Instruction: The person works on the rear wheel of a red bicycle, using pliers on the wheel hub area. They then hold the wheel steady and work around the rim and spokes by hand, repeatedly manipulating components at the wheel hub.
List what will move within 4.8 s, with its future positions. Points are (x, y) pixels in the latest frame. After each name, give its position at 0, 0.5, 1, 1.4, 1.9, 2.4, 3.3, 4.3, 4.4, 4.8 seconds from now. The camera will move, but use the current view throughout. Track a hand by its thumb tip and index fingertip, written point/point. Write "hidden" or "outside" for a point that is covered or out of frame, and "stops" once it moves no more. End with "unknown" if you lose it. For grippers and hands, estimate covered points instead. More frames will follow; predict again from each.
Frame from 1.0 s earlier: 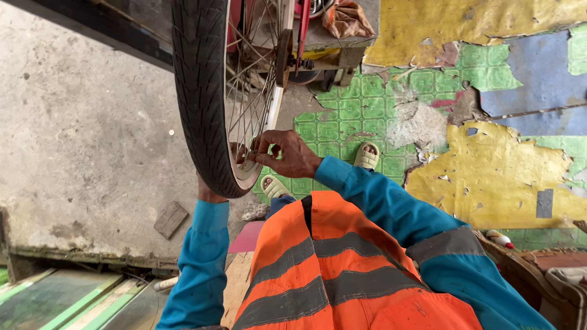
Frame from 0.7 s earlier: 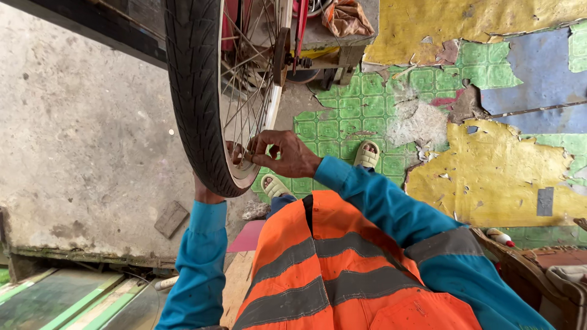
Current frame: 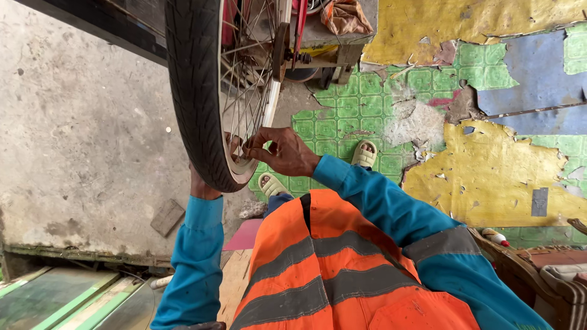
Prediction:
small rusty spoke wrench: (244, 151) (249, 136) (253, 129) (253, 127) (257, 150) (258, 153) (248, 152) stops
left hand: (212, 142)/(221, 134) (236, 132)/(235, 125) (240, 131)/(239, 124) (239, 131)/(238, 122) (228, 144)/(229, 134) (236, 147)/(233, 136) (232, 153)/(231, 141) (216, 157)/(213, 141) (227, 160)/(219, 141) (211, 155)/(213, 140)
right hand: (252, 154)/(256, 151) (248, 140)/(258, 139) (263, 121)/(266, 125) (262, 114)/(268, 120) (272, 153)/(278, 156) (275, 159)/(279, 161) (258, 153)/(262, 150) stops

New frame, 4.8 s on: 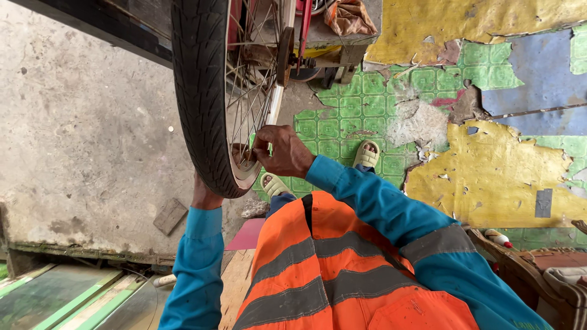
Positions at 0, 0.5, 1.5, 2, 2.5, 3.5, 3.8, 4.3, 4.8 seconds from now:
left hand: (214, 155)/(216, 140) (224, 159)/(225, 145) (214, 154)/(221, 144) (227, 145)/(229, 138) (232, 146)/(235, 139) (234, 154)/(234, 143) (233, 155)/(233, 145) (230, 150)/(231, 141) (229, 151)/(229, 144)
right hand: (260, 150)/(261, 151) (259, 158)/(263, 156) (259, 153)/(261, 152) (259, 143)/(263, 140) (277, 154)/(283, 152) (260, 161)/(264, 158) (260, 155)/(259, 151) (260, 160)/(264, 157) (255, 156)/(260, 156)

